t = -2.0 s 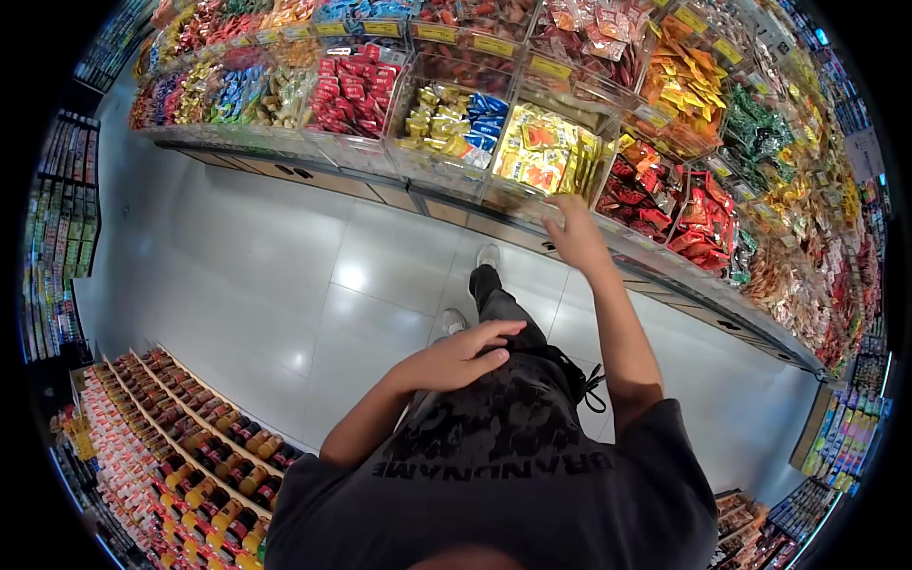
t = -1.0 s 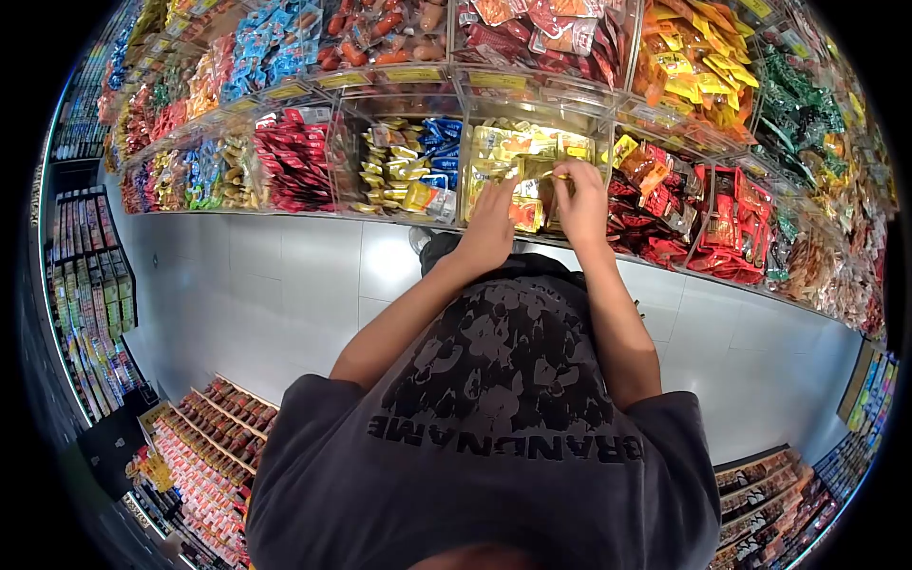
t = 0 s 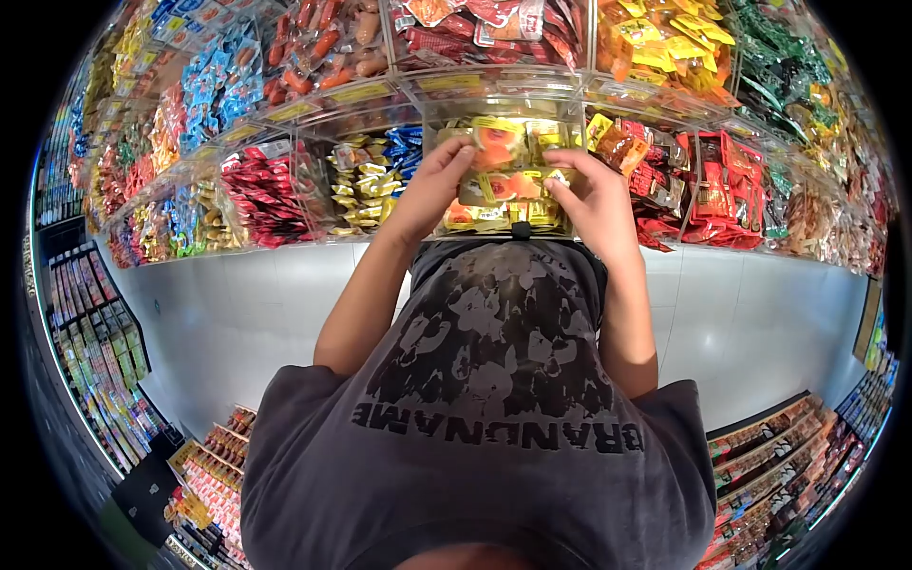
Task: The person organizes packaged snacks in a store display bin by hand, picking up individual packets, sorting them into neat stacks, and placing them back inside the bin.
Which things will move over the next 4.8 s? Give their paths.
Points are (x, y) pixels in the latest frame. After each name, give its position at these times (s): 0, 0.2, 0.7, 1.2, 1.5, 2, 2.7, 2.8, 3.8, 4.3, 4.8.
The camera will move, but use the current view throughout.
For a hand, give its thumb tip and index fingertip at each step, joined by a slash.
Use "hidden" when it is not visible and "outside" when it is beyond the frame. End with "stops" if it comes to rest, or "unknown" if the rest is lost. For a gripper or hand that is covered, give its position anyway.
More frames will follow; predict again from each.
stack of yellow snack packets: (496, 144) (484, 161) (363, 156) (370, 167) (361, 142) (371, 138) (371, 140) (371, 140) (376, 143) (372, 139) (452, 156)
handful of yellow snack packets: hidden hidden hidden hidden hidden hidden hidden (466, 188) (466, 192) (488, 168) (520, 128)
yellow snack packet: (519, 185) (497, 177) hidden hidden hidden hidden hidden hidden hidden hidden hidden
left hand: (468, 145)/(481, 141) (498, 185)/(495, 163) (360, 173)/(364, 160) (355, 178)/(361, 163) (351, 158)/(356, 141) (356, 154)/(360, 140) (358, 154)/(361, 140) (357, 157)/(359, 142) (362, 154)/(367, 140) (358, 150)/(365, 138) (436, 172)/(439, 158)
right hand: (549, 184)/(546, 156) (523, 167)/(523, 139) (486, 183)/(480, 148) (481, 197)/(482, 170) (472, 212)/(462, 187) (474, 188)/(470, 164) (472, 213)/(454, 176) (476, 218)/(461, 183) (482, 216)/(467, 178) (502, 177)/(511, 145) (510, 152)/(536, 119)

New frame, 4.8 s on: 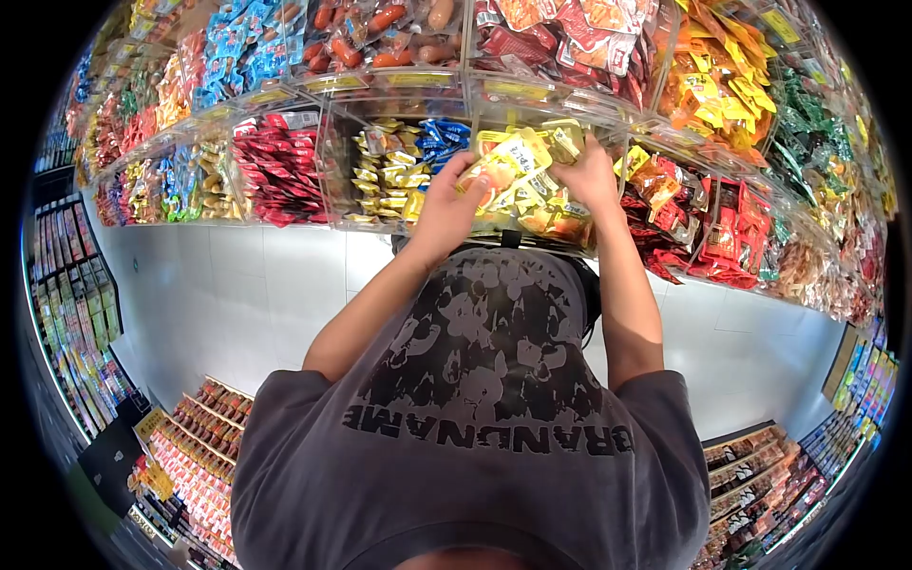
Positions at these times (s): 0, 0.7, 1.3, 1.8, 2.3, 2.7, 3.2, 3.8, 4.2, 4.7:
stack of yellow snack packets: (506, 165) (532, 172) (519, 166) (508, 191) (509, 202) (487, 193) (421, 165) (438, 175) (439, 171) (447, 170)
yellow snack packet: hidden hidden (588, 175) (536, 213) hidden hidden hidden hidden hidden hidden
yellow snack packet: hidden hidden hidden hidden hidden hidden hidden (492, 195) (491, 199) (509, 187)
left hand: (488, 179)/(490, 164) (519, 181)/(514, 159) (505, 192)/(509, 150) (521, 194)/(530, 178) (519, 196)/(524, 159) (489, 189)/(493, 143) (414, 159)/(413, 121) (437, 170)/(432, 137) (437, 165)/(436, 136) (446, 165)/(442, 137)
right hand: (552, 168)/(579, 139) (574, 181)/(577, 162) (609, 170)/(624, 145) (532, 205)/(539, 186) (515, 187)/(543, 172) (529, 164)/(534, 152) (483, 198)/(501, 178) (488, 193)/(496, 178) (476, 192)/(483, 189) (526, 182)/(529, 188)

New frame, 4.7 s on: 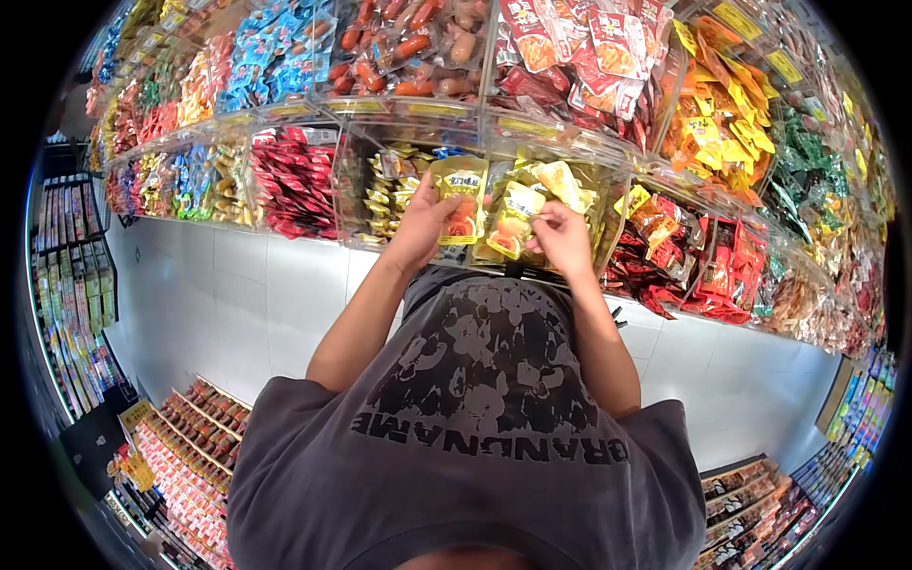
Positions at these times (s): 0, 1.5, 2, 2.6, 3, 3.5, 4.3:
stack of yellow snack packets: (457, 199) (449, 206) (449, 203) (467, 211) (473, 214) (474, 217) (484, 222)
yellow snack packet: hidden (499, 219) (507, 226) (535, 231) (540, 228) (546, 229) (513, 235)
left hand: (457, 195)/(455, 168) (449, 209)/(441, 157) (451, 208)/(441, 158) (477, 223)/(460, 164) (480, 223)/(465, 167) (480, 221)/(469, 178) (494, 227)/(490, 186)
right hand: (531, 216)/(533, 222) (507, 232)/(511, 207) (522, 219)/(525, 204) (550, 218)/(553, 203) (559, 220)/(558, 201) (570, 221)/(563, 201) (532, 219)/(530, 196)

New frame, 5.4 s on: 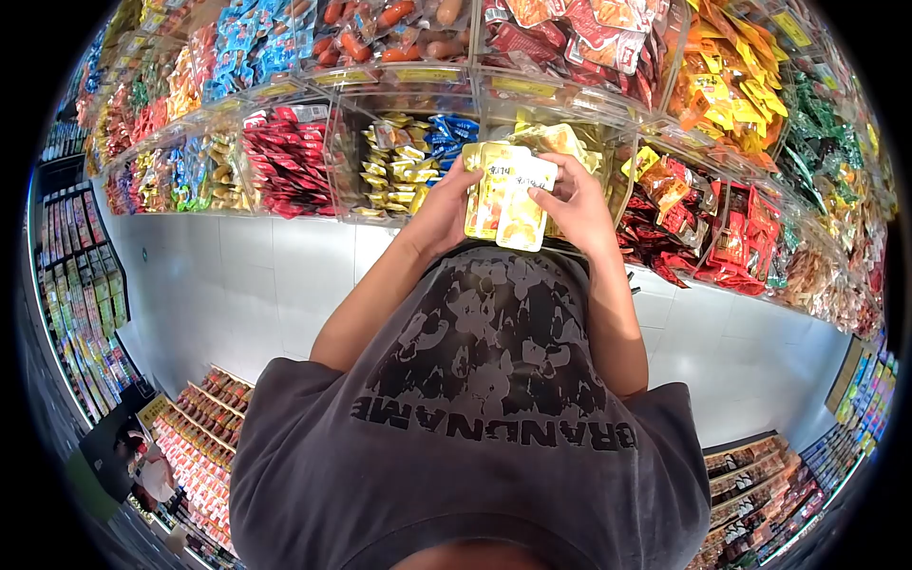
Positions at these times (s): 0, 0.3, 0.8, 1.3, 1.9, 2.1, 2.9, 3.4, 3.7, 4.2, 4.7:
stack of yellow snack packets: (489, 190) (488, 191) (487, 194) (502, 198) (445, 179) (429, 174) (477, 179) (489, 188) (491, 197) (502, 210) (504, 228)
yellow snack packet: hidden hidden hidden hidden hidden (512, 209) (517, 178) hidden hidden hidden hidden
left hand: (479, 168)/(492, 151) (479, 173)/(490, 152) (488, 176)/(494, 153) (487, 171)/(505, 162) (444, 164)/(457, 141) (426, 157)/(438, 135) (481, 160)/(481, 135) (475, 161)/(494, 148) (473, 165)/(506, 167) (516, 207)/(512, 172) (528, 228)/(512, 185)
right hand: (531, 192)/(538, 160) (530, 193)/(537, 160) (524, 191)/(533, 159) (523, 193)/(534, 162) (527, 179)/(525, 168) (531, 210)/(524, 201) (531, 188)/(532, 157) (475, 221)/(502, 154) (476, 234)/(498, 150) (508, 223)/(514, 152) (500, 188)/(502, 174)

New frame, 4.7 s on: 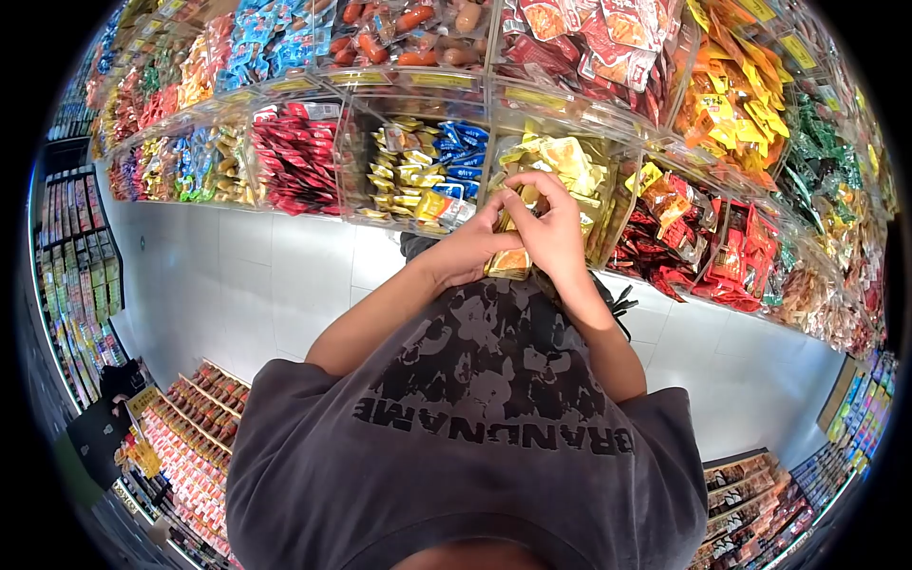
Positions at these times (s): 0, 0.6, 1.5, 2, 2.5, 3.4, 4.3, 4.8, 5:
stack of yellow snack packets: (510, 235) (465, 187) (443, 180) (482, 199) (458, 193) (452, 188) (469, 201) (480, 205) (482, 209)
yellow snack packet: hidden (530, 215) (534, 187) hidden hidden hidden hidden hidden hidden
yellow snack packet: hidden hidden hidden hidden hidden (513, 206) (489, 184) (501, 193) (502, 198)
left hand: (534, 236)/(519, 194) (466, 180)/(479, 166) (446, 176)/(451, 157) (483, 192)/(482, 172) (463, 189)/(474, 180) (400, 167)/(473, 175) (475, 190)/(481, 175) (490, 202)/(495, 179) (493, 208)/(493, 178)
right hand: (508, 196)/(511, 183) (535, 191)/(530, 181) (540, 186)/(543, 178) (492, 205)/(503, 187) (516, 187)/(519, 182) (518, 213)/(522, 204) (513, 218)/(503, 209) (524, 196)/(534, 171) (523, 198)/(534, 170)

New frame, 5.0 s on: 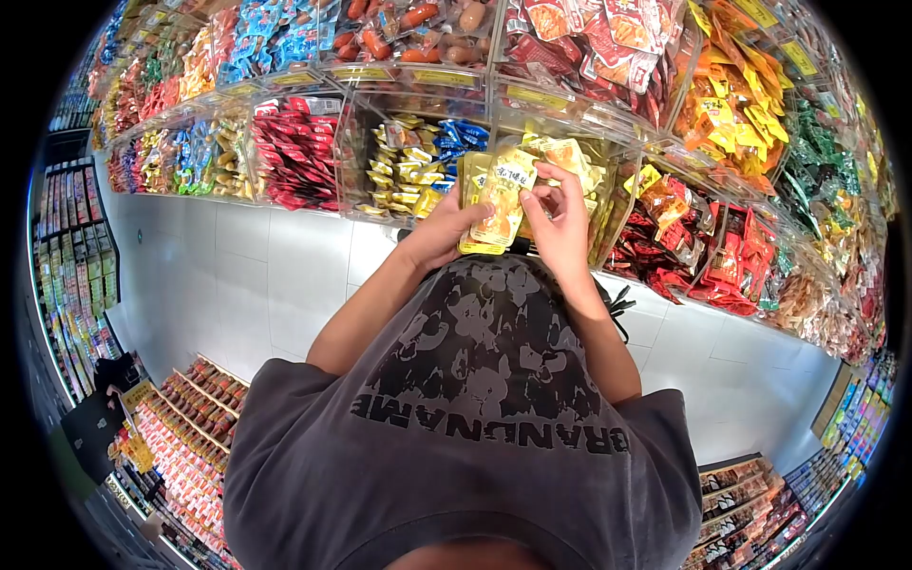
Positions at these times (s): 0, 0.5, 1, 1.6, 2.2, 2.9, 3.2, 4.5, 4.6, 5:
stack of yellow snack packets: (482, 207) (484, 209) (461, 190) (447, 181) (492, 197) (516, 227) (508, 220) (419, 184) stops
left hand: (492, 206)/(493, 176) (487, 227)/(490, 181) (465, 195)/(474, 176) (451, 184)/(458, 161) (504, 196)/(507, 173) (519, 245)/(522, 197) (525, 236)/(519, 195) (432, 181)/(429, 164) stops
right hand: (523, 196)/(534, 169) (505, 205)/(513, 185) (513, 200)/(519, 179) (546, 183)/(546, 178) (529, 174)/(533, 160) (516, 219)/(518, 188) (504, 204)/(509, 183) (515, 232)/(499, 201) (514, 223)/(499, 202) (519, 231)/(503, 208)

